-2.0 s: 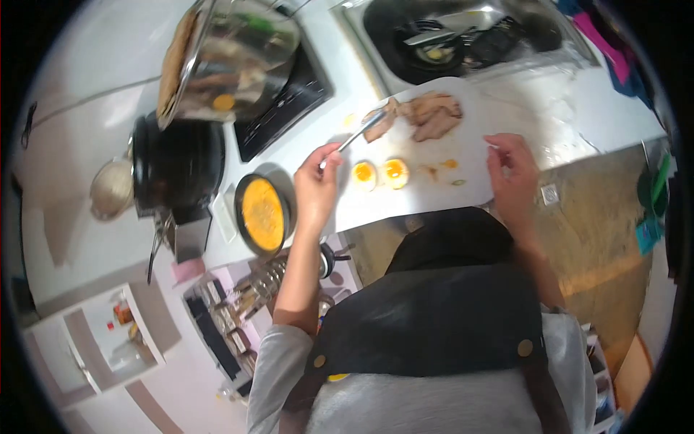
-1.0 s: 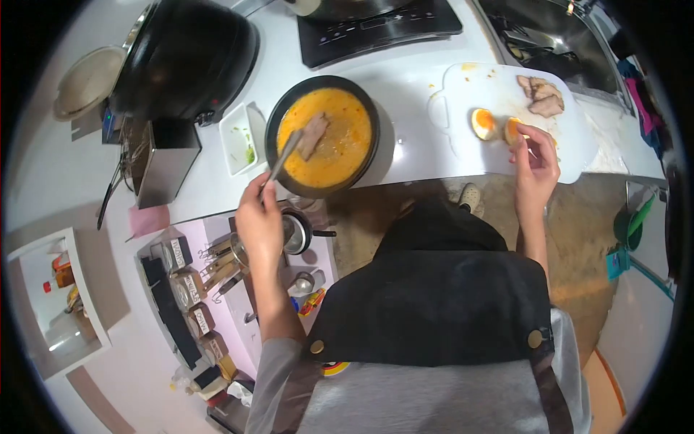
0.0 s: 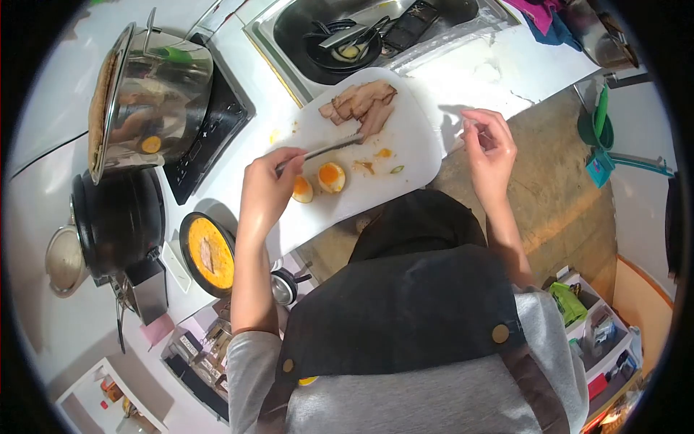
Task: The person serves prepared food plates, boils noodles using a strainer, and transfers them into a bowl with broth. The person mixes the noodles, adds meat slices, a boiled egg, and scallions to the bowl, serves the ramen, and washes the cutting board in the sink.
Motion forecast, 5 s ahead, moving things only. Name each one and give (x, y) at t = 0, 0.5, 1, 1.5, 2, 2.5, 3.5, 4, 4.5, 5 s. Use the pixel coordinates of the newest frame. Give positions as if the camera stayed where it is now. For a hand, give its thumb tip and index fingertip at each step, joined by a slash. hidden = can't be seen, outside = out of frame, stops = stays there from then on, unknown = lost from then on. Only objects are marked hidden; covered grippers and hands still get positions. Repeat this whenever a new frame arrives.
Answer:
metal tongs: (323, 151) (320, 147) (277, 181) (270, 144) (267, 148) (257, 147) (209, 287) (203, 287) (310, 134) (315, 123)
pork slice: (375, 119) (355, 138) (294, 135) (322, 123) (319, 126) (294, 125) (211, 257) stops
left hand: (296, 161)/(299, 155) (291, 154)/(295, 152) (252, 191)/(259, 187) (244, 162)/(252, 160) (247, 161)/(254, 163) (232, 170)/(239, 165) (215, 309)/(219, 304) (203, 314)/(207, 311) (284, 155)/(288, 147) (285, 143)/(289, 136)
right hand: (467, 124)/(464, 113) (441, 135)/(437, 124) (401, 159)/(395, 148) (411, 167)/(405, 155) (339, 142)/(337, 139) (341, 136)/(335, 129) (298, 180)/(293, 170) (327, 161)/(322, 151) (384, 86)/(385, 74) (390, 89)/(387, 76)

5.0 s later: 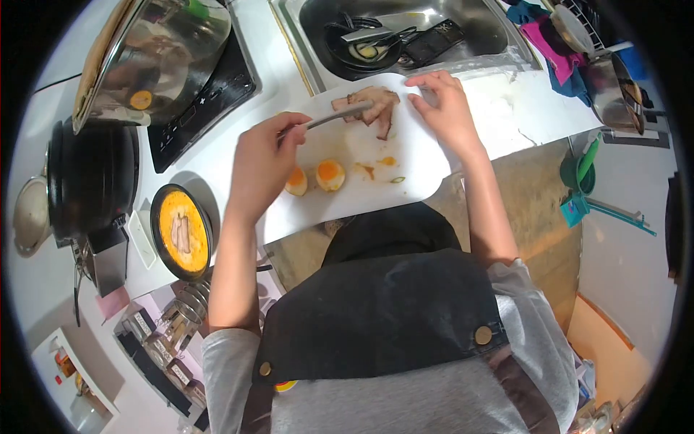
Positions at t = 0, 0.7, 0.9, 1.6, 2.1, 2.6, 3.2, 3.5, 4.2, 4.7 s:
metal tongs: (334, 116) (229, 182) (231, 200) (167, 271) (172, 269) (169, 272) (293, 135) (281, 147) (186, 278) (205, 213)
pork slice: (381, 112) (271, 148) (274, 155) (184, 231) (189, 232) stops
pork slice: (360, 100) (360, 100) (360, 100) (360, 100) (360, 100) (360, 100) (360, 100) (340, 115) (194, 239) hidden
left hand: (299, 130)/(302, 122) (212, 202)/(216, 195) (219, 219)/(222, 211) (164, 290)/(167, 281) (167, 284)/(169, 276) (164, 290)/(162, 281) (266, 149)/(272, 146) (250, 167)/(258, 160) (180, 298)/(183, 292) (184, 236)/(190, 227)
right hand: (411, 100)/(411, 87) (285, 138)/(282, 128) (278, 142)/(274, 134) (181, 229)/(180, 223) (188, 232)/(189, 229) (189, 232)/(187, 229) (385, 109)/(391, 107) (381, 97)/(391, 90) (387, 87)/(395, 86) (376, 97)/(384, 95)

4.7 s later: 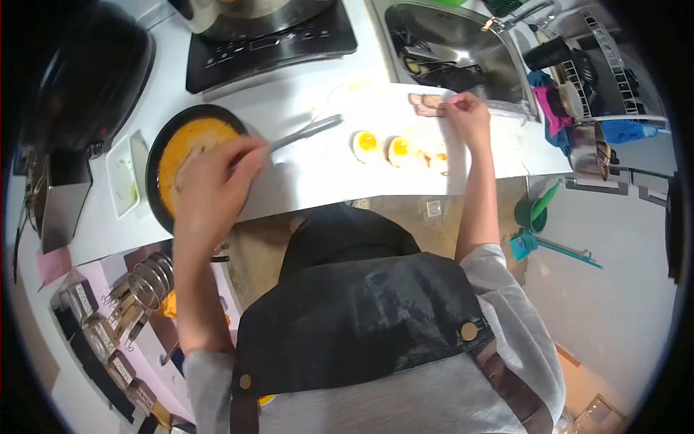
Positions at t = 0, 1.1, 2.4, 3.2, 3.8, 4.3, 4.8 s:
metal tongs: (299, 136) (415, 96) (148, 181) (370, 180) (334, 164) (206, 216) (173, 252)
boiled egg half: (399, 151) (399, 151) (399, 151) (399, 151) (363, 131) (232, 181) (231, 184)
pork slice: (427, 104) (426, 110) (198, 190) stops
left hand: (256, 153)/(256, 150) (397, 91)/(395, 90) (118, 184)/(125, 175) (350, 203)/(350, 195) (310, 199)/(310, 184) (190, 245)/(194, 230) (162, 279)/(158, 259)
right hand: (445, 105)/(450, 106) (447, 112)/(448, 111) (210, 205)/(210, 194) (434, 136)/(427, 136) (398, 108)/(380, 111) (224, 162)/(230, 157) (203, 143)/(214, 135)

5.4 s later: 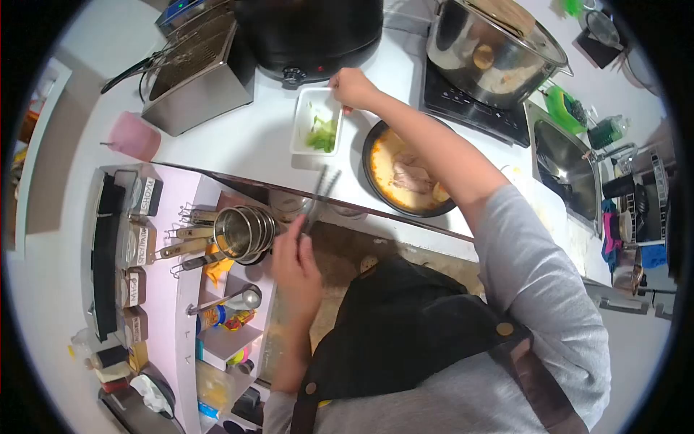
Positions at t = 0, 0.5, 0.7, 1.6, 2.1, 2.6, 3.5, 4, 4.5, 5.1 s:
metal tongs: (318, 200) (433, 116) (458, 138) (435, 173) (424, 187) (429, 188) hidden hidden hidden hidden
white rectangular scallion container: (318, 122) (452, 112) (481, 133) (460, 145) (470, 138) (485, 136) (200, 313) (132, 357) (66, 293) hidden
chopped scallions: (321, 136) (448, 116) (473, 140) (440, 156) (432, 164) (426, 161) stops
clear condiment tray lid: hidden hidden hidden hidden hidden hidden (83, 331) (80, 301) (61, 284) (94, 278)
left hand: (306, 239)/(303, 217) (409, 140)/(420, 114) (435, 157)/(440, 138) (415, 195)/(420, 176) (407, 209)/(416, 189) (412, 206)/(420, 185) (232, 347)/(192, 327) (148, 375)/(129, 368) (74, 300)/(68, 302) (107, 316)/(102, 317)
right hand: (337, 92)/(331, 95) (479, 90)/(462, 65) (505, 116)/(496, 93) (481, 147)/(475, 126) (490, 143)/(485, 123) (505, 139)/(508, 119) (184, 260)/(181, 250) (89, 268)/(81, 272) (57, 249)/(55, 252) (82, 255)/(78, 259)

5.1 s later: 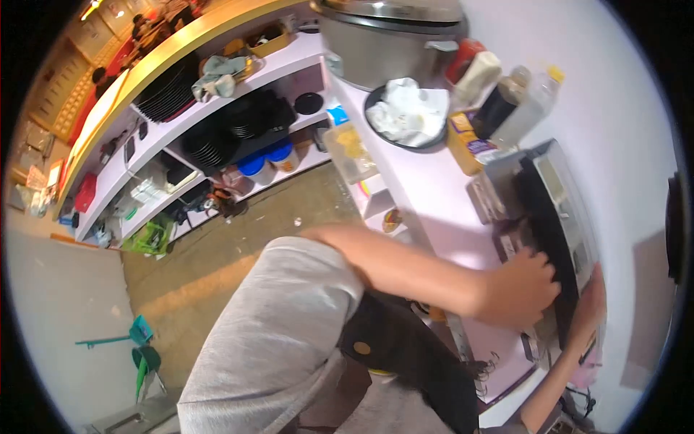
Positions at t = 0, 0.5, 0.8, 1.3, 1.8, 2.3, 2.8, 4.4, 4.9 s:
black ramen bowl: outside outside outside outside outside outside outside hidden (148, 369)
boiled egg half: outside outside outside outside outside outside outside hidden (140, 346)
pork slice: outside outside outside outside outside outside outside hidden (153, 370)
chopped scallions: outside outside outside outside outside outside outside hidden (143, 365)
clear condiment tray lid: (569, 217) (576, 245) stops
black soup spoon: hidden hidden hidden hidden hidden (267, 278) outside hidden (152, 394)
left hand: (530, 314)/(542, 282) (273, 51)/(275, 50) (272, 33)/(276, 34) (303, 105)/(310, 104) (309, 129)/(318, 126) (279, 281)/(291, 279) outside unknown
right hand: (592, 282)/(598, 265) (543, 345)/(557, 337) (338, 334)/(347, 336) (249, 337)/(253, 340) (239, 334)/(243, 337) (257, 320)/(279, 315) outside unknown

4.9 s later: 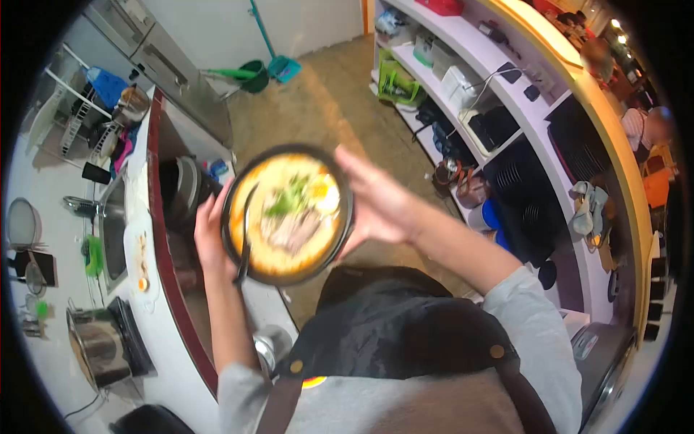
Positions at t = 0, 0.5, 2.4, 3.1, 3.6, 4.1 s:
black ramen bowl: (287, 214) (452, 38) hidden hidden hidden hidden
white cutting board: (141, 266) (141, 266) (141, 266) (141, 266) (165, 240) (159, 244)
boiled egg half: (322, 193) (480, 44) hidden hidden hidden hidden
boiled egg half: (143, 284) (143, 284) (143, 284) (143, 284) (179, 249) (168, 253)
pork slice: (292, 231) (455, 48) hidden hidden hidden hidden
chopped scallions: (288, 199) (456, 35) hidden hidden hidden hidden
black soup spoon: (246, 233) (422, 27) hidden hidden hidden hidden
left hand: (209, 197)/(236, 179) outside/(421, 9) (287, 259)/(280, 264) outside unknown
right hand: (342, 145)/(300, 182) (507, 26)/(477, 28) outside (123, 295)/(118, 298) (150, 218)/(157, 204) (153, 223)/(155, 222)

